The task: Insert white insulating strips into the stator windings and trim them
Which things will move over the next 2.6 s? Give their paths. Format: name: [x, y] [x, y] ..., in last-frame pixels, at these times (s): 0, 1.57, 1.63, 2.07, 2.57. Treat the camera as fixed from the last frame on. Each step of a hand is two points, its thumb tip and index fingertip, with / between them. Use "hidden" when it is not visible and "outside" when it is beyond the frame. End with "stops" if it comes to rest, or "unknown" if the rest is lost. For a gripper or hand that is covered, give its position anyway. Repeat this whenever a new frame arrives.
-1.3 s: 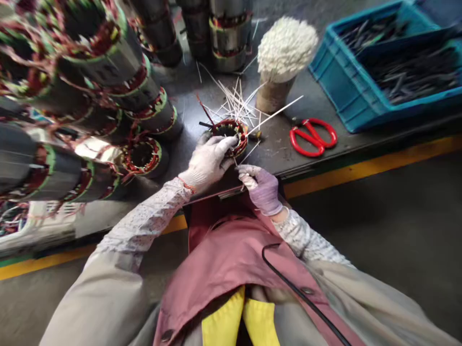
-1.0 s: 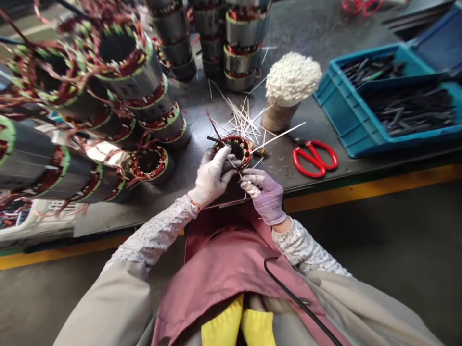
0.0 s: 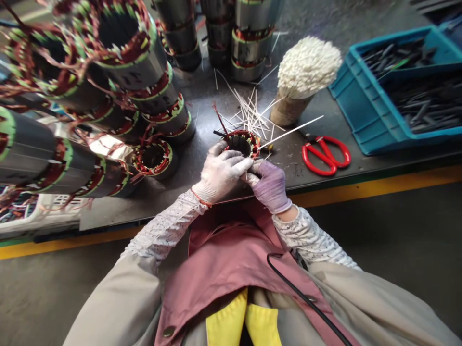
copper-wound motor stator: [240, 150] [234, 167] [234, 164] stops
red-handled scissors: [322, 152] hidden hidden [272, 195] [289, 181]
left hand: [247, 169]/[251, 164] [234, 186]/[237, 170] [234, 187]/[237, 172] [234, 186]/[237, 171] [228, 189]/[239, 171]

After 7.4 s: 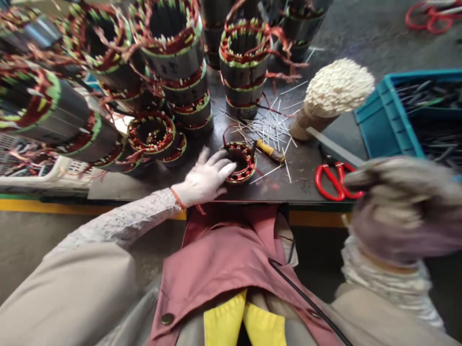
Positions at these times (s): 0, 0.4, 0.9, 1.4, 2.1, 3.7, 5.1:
white insulating strip: hidden [246, 203] [246, 203] [240, 188] [242, 183] [300, 164] [300, 164]
left hand: [230, 189]/[237, 164] [235, 184]/[237, 177] [226, 188]/[241, 161] [234, 176]/[239, 166] [237, 177]/[243, 179] [234, 175]/[240, 178] [241, 179]/[248, 173]

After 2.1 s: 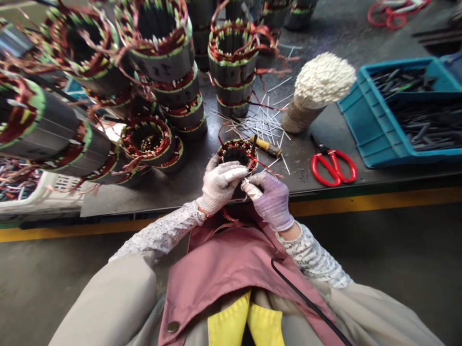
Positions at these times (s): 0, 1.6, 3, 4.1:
copper-wound motor stator: [237, 160] [244, 157] [249, 159] [251, 155]
white insulating strip: [247, 180] [292, 112] stops
white insulating strip: hidden hidden [285, 158] [252, 182]
left hand: [241, 174]/[247, 175] [238, 172]/[244, 174] [244, 176]/[250, 169] [252, 169]/[256, 170]
right hand: [244, 183]/[244, 187] [310, 101]/[320, 100] [316, 187]/[311, 189] [254, 181]/[254, 184]

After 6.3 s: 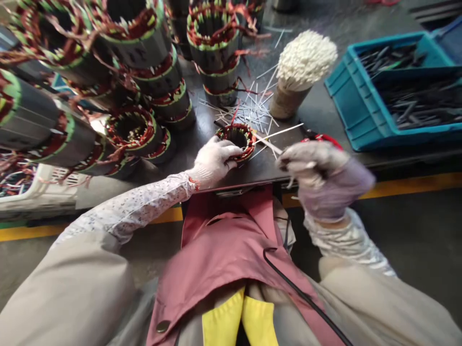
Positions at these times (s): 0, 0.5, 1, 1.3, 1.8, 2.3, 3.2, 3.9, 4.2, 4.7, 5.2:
red-handled scissors: [318, 139] [318, 139] [318, 139] [318, 139] [318, 139] [318, 139] [318, 139] [309, 147] [293, 161] [264, 188] [280, 183]
white insulating strip: hidden [245, 180] [245, 177] [246, 178] [238, 167] [242, 165] [239, 169] [257, 166] [257, 166] [257, 166] hidden
left hand: [236, 163]/[242, 154] [235, 162]/[244, 143] [235, 162]/[244, 144] [234, 162]/[244, 144] [237, 159]/[240, 138] [236, 157]/[241, 157] [237, 163]/[240, 161] [230, 166]/[237, 150] [231, 172]/[235, 158] [231, 172]/[235, 157] [227, 170]/[234, 157]

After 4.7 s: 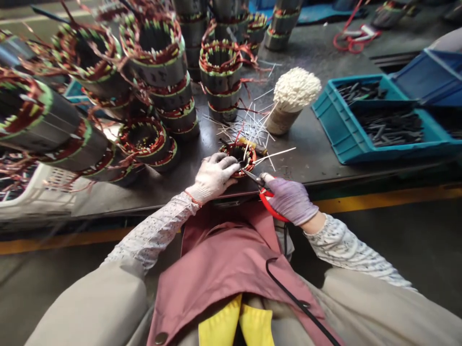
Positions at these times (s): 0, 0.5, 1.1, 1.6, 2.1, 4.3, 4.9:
copper-wound motor stator: [239, 159] [238, 158] [236, 157] [175, 125] [125, 120] stops
copper-wound motor stator: [220, 64] [220, 64] [220, 64] [220, 64] [220, 64] [240, 156] [242, 160]
red-handled scissors: [266, 195] [281, 191] [279, 174] [297, 184] [303, 174] [315, 159] [315, 159]
left hand: [235, 180]/[239, 167] [231, 178]/[237, 166] [245, 170]/[260, 160] [188, 143]/[179, 94] [152, 142]/[147, 105] [243, 186]/[255, 174] [239, 177]/[253, 164]
right hand: [265, 191]/[262, 176] [274, 182]/[273, 169] [267, 169]/[263, 158] [286, 180]/[286, 170] [294, 168]/[299, 160] [313, 114]/[315, 104] [327, 69]/[327, 70]

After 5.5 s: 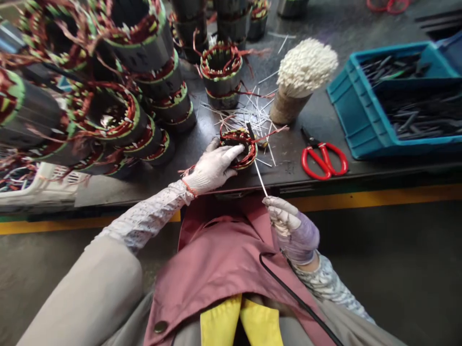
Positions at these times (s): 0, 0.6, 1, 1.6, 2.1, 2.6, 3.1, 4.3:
white insulating strip: [261, 179] [250, 182] [242, 184] [241, 176] [241, 168] stops
left hand: [234, 172]/[244, 148] [233, 170]/[244, 153] [232, 169]/[243, 153] [233, 169]/[244, 150] [240, 160]/[243, 160] stops
right hand: [270, 218]/[265, 213] [263, 217]/[256, 211] [255, 215]/[248, 211] [247, 197]/[240, 193] [238, 169]/[239, 172] [239, 168]/[240, 174] [238, 169]/[239, 175] [237, 172]/[238, 177]

